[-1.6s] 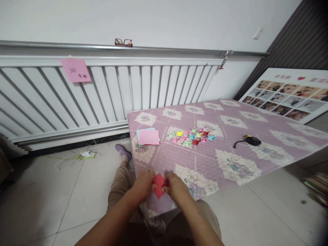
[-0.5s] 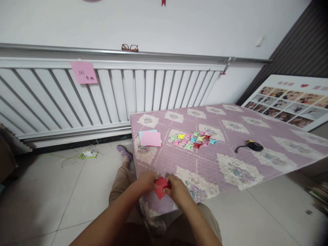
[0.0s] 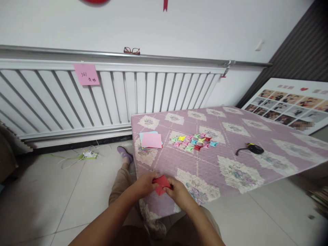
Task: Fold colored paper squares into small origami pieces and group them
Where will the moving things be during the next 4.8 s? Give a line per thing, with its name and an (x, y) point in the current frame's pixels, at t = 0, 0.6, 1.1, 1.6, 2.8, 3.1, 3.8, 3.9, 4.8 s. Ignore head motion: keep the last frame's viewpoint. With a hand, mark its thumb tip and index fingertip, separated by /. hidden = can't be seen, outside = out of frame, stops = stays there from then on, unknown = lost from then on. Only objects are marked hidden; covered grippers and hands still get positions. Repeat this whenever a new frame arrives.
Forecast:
red origami paper: (162, 184) (164, 193) (163, 191) (162, 189) stops
left hand: (155, 184)/(158, 184) (159, 193)/(158, 194) (157, 196)/(160, 197) (156, 193)/(155, 196) (157, 189)/(154, 191) (157, 188)/(154, 192) (157, 189)/(153, 191) (157, 189)/(154, 189) (160, 195)/(164, 192)
right hand: (166, 187)/(165, 188) (169, 194)/(167, 195) (167, 199)/(163, 196) (165, 194)/(167, 195) (170, 191)/(173, 197) stops

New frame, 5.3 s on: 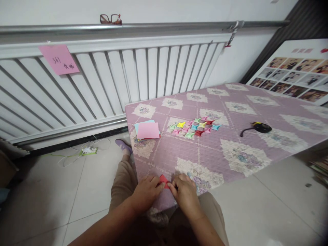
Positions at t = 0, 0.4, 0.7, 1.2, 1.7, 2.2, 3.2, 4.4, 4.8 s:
left hand: (160, 189)/(164, 184) (161, 189)/(164, 185) (159, 187)/(163, 184) (153, 184)/(155, 174) (158, 194)/(163, 185) (165, 200)/(165, 186) (167, 199)/(165, 186) (163, 209)/(158, 186) (159, 203)/(158, 187)
right hand: (170, 182)/(174, 187) (173, 187)/(169, 183) (167, 196)/(162, 186) (163, 200)/(159, 187) (163, 199)/(160, 188) (172, 195)/(168, 187) (163, 197)/(162, 173) (176, 192)/(174, 181) (165, 187)/(160, 184)

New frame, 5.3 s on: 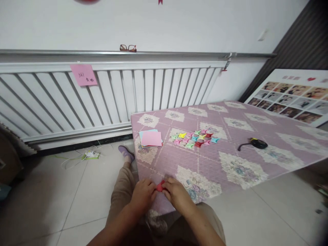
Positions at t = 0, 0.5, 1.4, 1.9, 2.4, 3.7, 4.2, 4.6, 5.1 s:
red origami paper: (160, 187) (158, 184) (161, 180) (166, 190) (167, 200) (169, 191) (169, 194) (170, 197) (171, 196)
left hand: (156, 191)/(156, 191) (153, 186)/(157, 185) (161, 190)/(164, 188) (162, 196)/(167, 197) (160, 201)/(163, 211) (171, 197)/(172, 194) (170, 202)/(170, 203) (170, 205)/(171, 206) (167, 202)/(166, 205)
right hand: (165, 190)/(162, 190) (164, 185)/(162, 186) (168, 185)/(167, 190) (173, 191)/(170, 192) (169, 208)/(162, 207) (171, 192)/(173, 200) (174, 189)/(176, 197) (174, 189)/(177, 196) (173, 186)/(174, 192)

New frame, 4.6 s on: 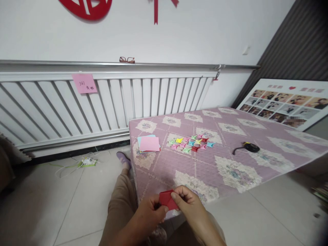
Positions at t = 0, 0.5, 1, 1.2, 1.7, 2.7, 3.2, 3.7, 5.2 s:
red origami paper: (168, 200) (169, 200) (168, 200) (167, 200) (170, 197) (170, 194) stops
left hand: (168, 209)/(169, 210) (165, 206)/(164, 209) (162, 206)/(158, 212) (162, 207)/(159, 212) (164, 202)/(162, 208) (165, 191)/(168, 192) (165, 192)/(167, 192) (166, 201)/(168, 190) (164, 189)/(166, 187)
right hand: (171, 192)/(175, 199) (171, 189)/(172, 195) (172, 190)/(176, 201) (172, 191)/(175, 202) (173, 187)/(177, 197) (172, 185)/(170, 185) (173, 198)/(170, 189) (172, 215)/(169, 194) (175, 192)/(173, 188)

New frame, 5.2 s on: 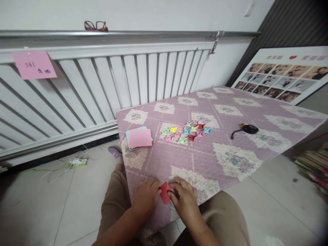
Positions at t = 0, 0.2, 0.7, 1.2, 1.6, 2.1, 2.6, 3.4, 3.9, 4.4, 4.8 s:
left hand: (159, 191)/(161, 188) (160, 189)/(161, 188) (161, 190)/(161, 189) (161, 190)/(161, 193) (159, 193)/(158, 196) (160, 195)/(159, 197) (161, 202)/(163, 196) (161, 201)/(164, 197) unknown
right hand: (172, 192)/(169, 188) (172, 192)/(170, 189) (172, 191)/(172, 192) (170, 192)/(170, 197) (171, 195)/(171, 200) (171, 197)/(169, 198) (173, 202)/(167, 196) unknown

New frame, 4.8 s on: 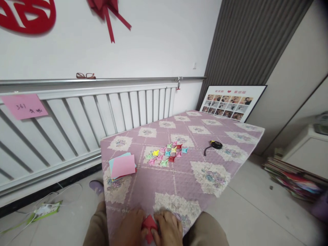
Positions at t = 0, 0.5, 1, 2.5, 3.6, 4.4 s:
left hand: (140, 229)/(144, 222) (140, 229)/(142, 225) (145, 222)/(146, 226) (141, 234)/(141, 241) (142, 230)/(140, 236) (146, 241)/(151, 235)
right hand: (157, 225)/(155, 217) (158, 227)/(154, 216) (154, 222)/(151, 224) (156, 229)/(157, 235) (155, 228)/(158, 235) (158, 228)/(155, 227)

